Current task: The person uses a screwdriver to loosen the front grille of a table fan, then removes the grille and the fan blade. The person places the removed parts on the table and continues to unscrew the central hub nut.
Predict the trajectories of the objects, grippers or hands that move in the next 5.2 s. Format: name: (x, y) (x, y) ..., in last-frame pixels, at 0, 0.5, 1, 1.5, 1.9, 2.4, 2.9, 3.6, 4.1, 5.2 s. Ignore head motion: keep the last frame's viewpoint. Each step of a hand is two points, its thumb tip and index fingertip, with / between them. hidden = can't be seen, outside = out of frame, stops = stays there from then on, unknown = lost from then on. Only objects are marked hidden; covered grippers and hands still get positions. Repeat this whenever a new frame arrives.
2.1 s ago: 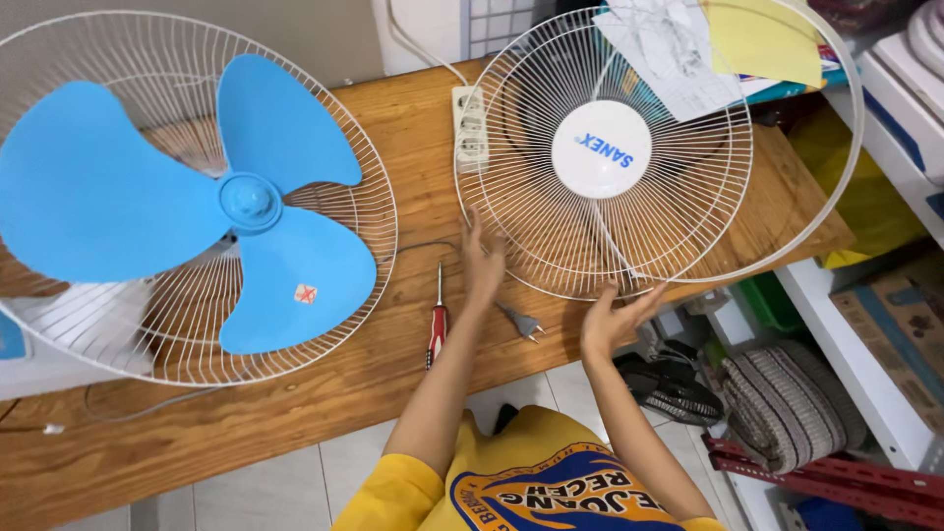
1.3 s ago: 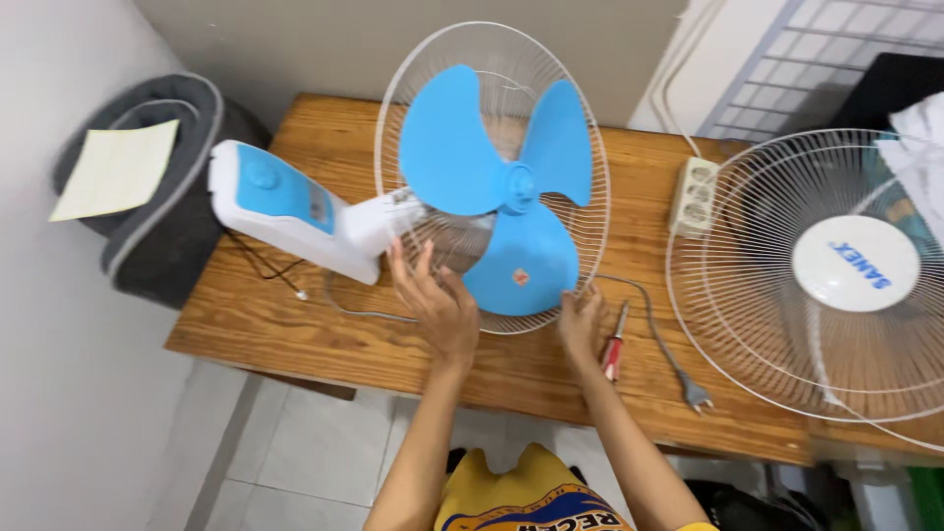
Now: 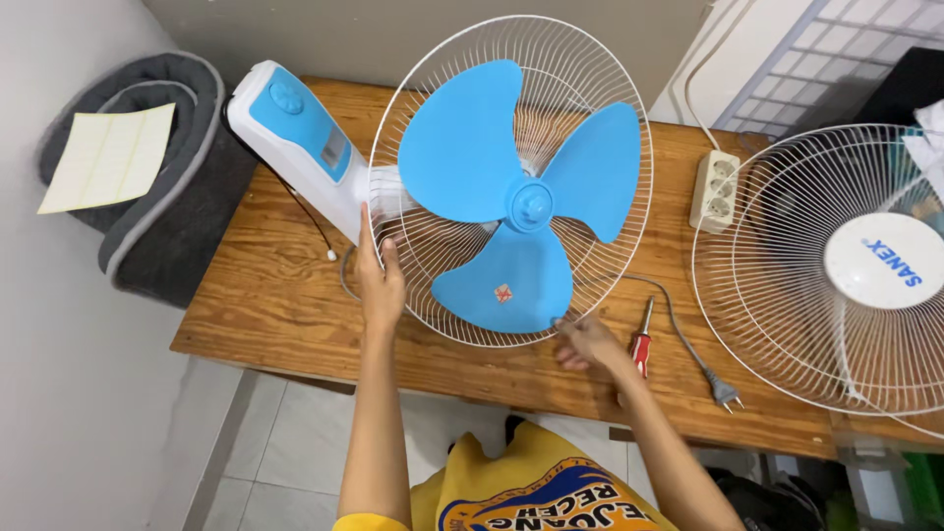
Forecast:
left hand: (391, 232)/(362, 200) (431, 234)/(390, 223) (469, 207)/(472, 207) (466, 212)/(471, 218) (465, 212)/(472, 222) (467, 207)/(473, 217) (470, 206)/(476, 215) (464, 200)/(468, 202) (464, 202)/(469, 203) (465, 206)/(471, 210)
right hand: (556, 322)/(560, 335) (530, 204)/(552, 189) (525, 214)/(547, 196) (525, 223)/(541, 198) (527, 226)/(542, 201) (524, 221)/(546, 209) (524, 227)/(544, 198) (518, 214)/(544, 210) (523, 210)/(548, 214) (546, 193)/(551, 224)

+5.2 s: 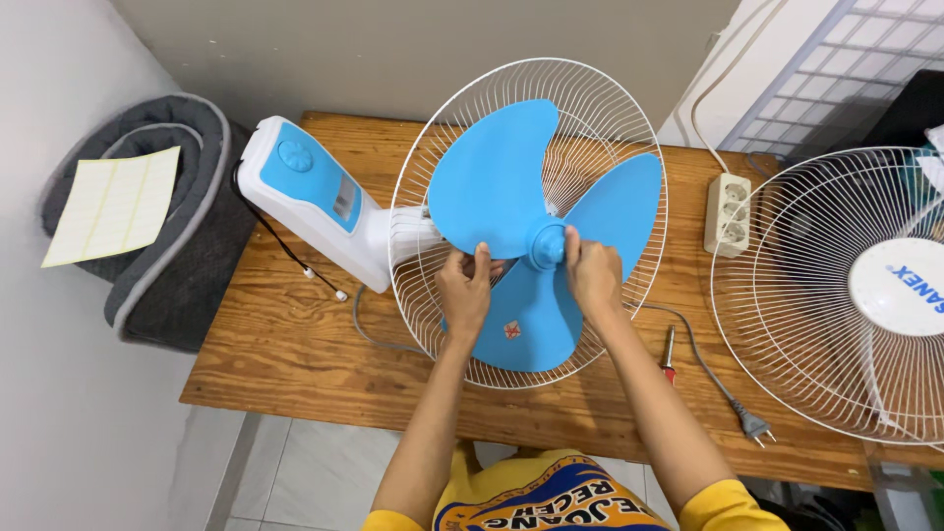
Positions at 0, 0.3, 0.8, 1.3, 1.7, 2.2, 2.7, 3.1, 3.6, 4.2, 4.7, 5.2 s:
round blue blade cap: (550, 245) (551, 242) (555, 243) (555, 244) (553, 244) (554, 241) (555, 243) (557, 244) (556, 245) (556, 244) (555, 243) (579, 250)
right hand: (565, 225)/(570, 255) (579, 234)/(566, 263) (560, 240)/(577, 264) (556, 264)/(558, 241) (568, 231)/(579, 260) (551, 264)/(550, 249) (577, 233)/(576, 265) (556, 262)/(550, 239) (562, 242)/(581, 263) (557, 239)/(581, 251) (553, 264)/(557, 231) (572, 257)/(596, 239)

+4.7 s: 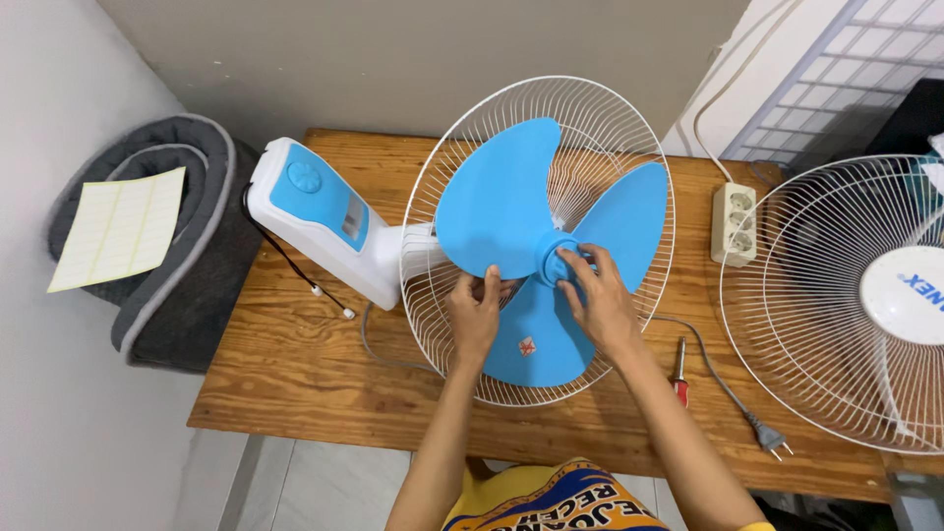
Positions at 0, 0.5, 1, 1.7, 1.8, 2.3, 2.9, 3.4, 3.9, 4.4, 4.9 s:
blue three-blade propeller: (556, 258) (555, 261) (550, 266) (550, 266) (550, 266) (550, 266) (550, 266) (554, 267) (566, 263) (569, 263) (591, 272)
round blue blade cap: (561, 263) (585, 269) (701, 353) (843, 445) (830, 442) (825, 466) stops
left hand: (496, 267)/(499, 269) (493, 273)/(494, 271) (563, 322)/(570, 337) (724, 411)/(718, 421) (733, 413)/(726, 423) (691, 359)/(684, 352) (538, 323)/(530, 313) (559, 283)/(524, 277) (559, 292)/(543, 290) (548, 287)/(541, 274) (556, 293)/(561, 283)
right hand: (559, 284)/(563, 251) (578, 276)/(602, 258) (692, 357)/(722, 346) (838, 439)/(875, 439) (828, 440)/(860, 438) (794, 398)/(811, 396) (575, 277)/(587, 272) (564, 274)/(575, 262) (570, 267)/(589, 263) (575, 284)/(593, 272) (604, 319)/(625, 278)

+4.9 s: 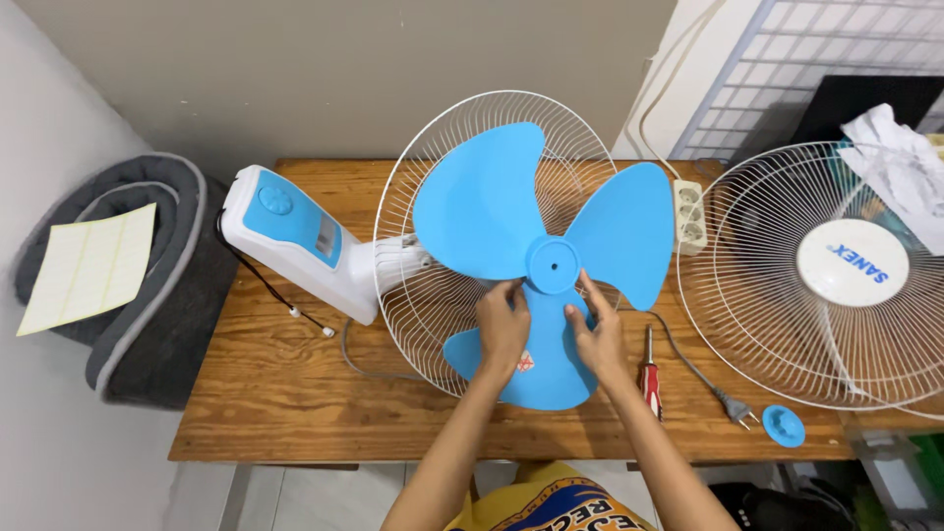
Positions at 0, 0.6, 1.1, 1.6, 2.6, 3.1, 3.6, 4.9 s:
blue three-blade propeller: (552, 265) (629, 263) (716, 278) (807, 224) (699, 198) (688, 198) (681, 198) (680, 194)
left hand: (519, 286)/(523, 276) (547, 313)/(550, 310) (619, 314)/(623, 316) (719, 284)/(718, 266) (698, 266)/(672, 254) (698, 267)/(674, 256) (676, 268)/(673, 259) (473, 332)/(470, 306)
right hand: (566, 307)/(582, 268) (643, 308)/(663, 278) (749, 385)/(766, 375) (872, 306)/(873, 296) (753, 223)/(746, 221) (731, 233)/(733, 221) (710, 246)/(733, 226) (496, 265)/(524, 232)

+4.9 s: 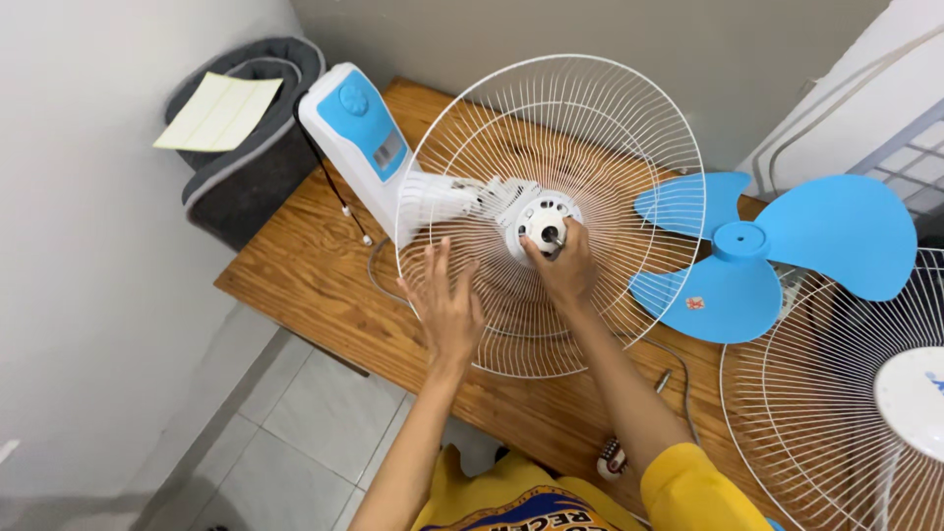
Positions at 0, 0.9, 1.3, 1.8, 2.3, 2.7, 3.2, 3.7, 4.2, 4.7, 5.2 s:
left hand: (468, 292)/(474, 267) (509, 295)/(490, 235) stops
right hand: (522, 243)/(566, 223) (526, 255)/(558, 229) (542, 261)/(547, 223) (558, 259)/(538, 222) (520, 248)/(563, 219) (524, 252)/(552, 221) (536, 265)/(538, 225) (540, 263)/(524, 229) (517, 250)/(564, 228) (520, 252)/(563, 240) (537, 269)/(548, 227)

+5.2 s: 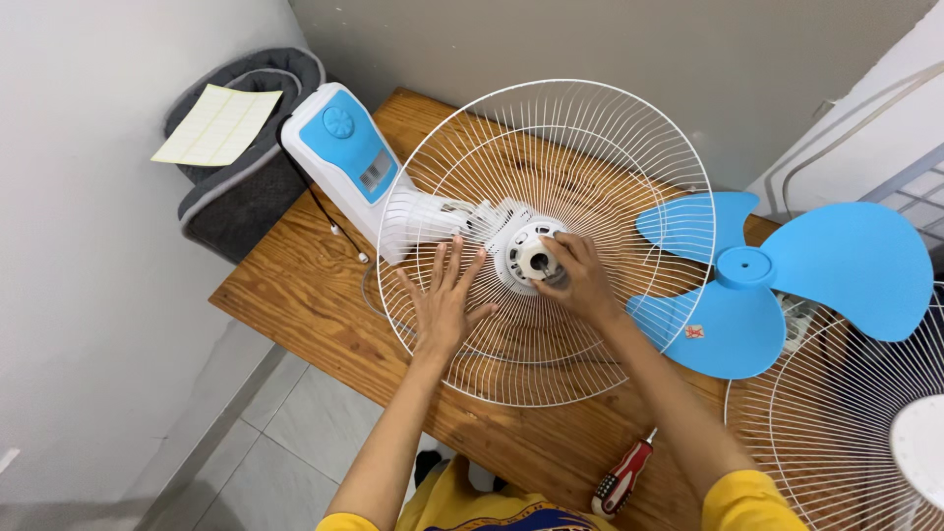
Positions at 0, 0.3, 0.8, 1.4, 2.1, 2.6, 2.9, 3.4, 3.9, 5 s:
right hand: (530, 286)/(541, 242) (550, 289)/(531, 247) (507, 277)/(556, 254) (524, 276)/(549, 237) (504, 282)/(553, 244) (511, 273)/(552, 246) (524, 282)/(537, 240) (522, 286)/(562, 238) (509, 274)/(557, 252) (527, 288)/(555, 228)

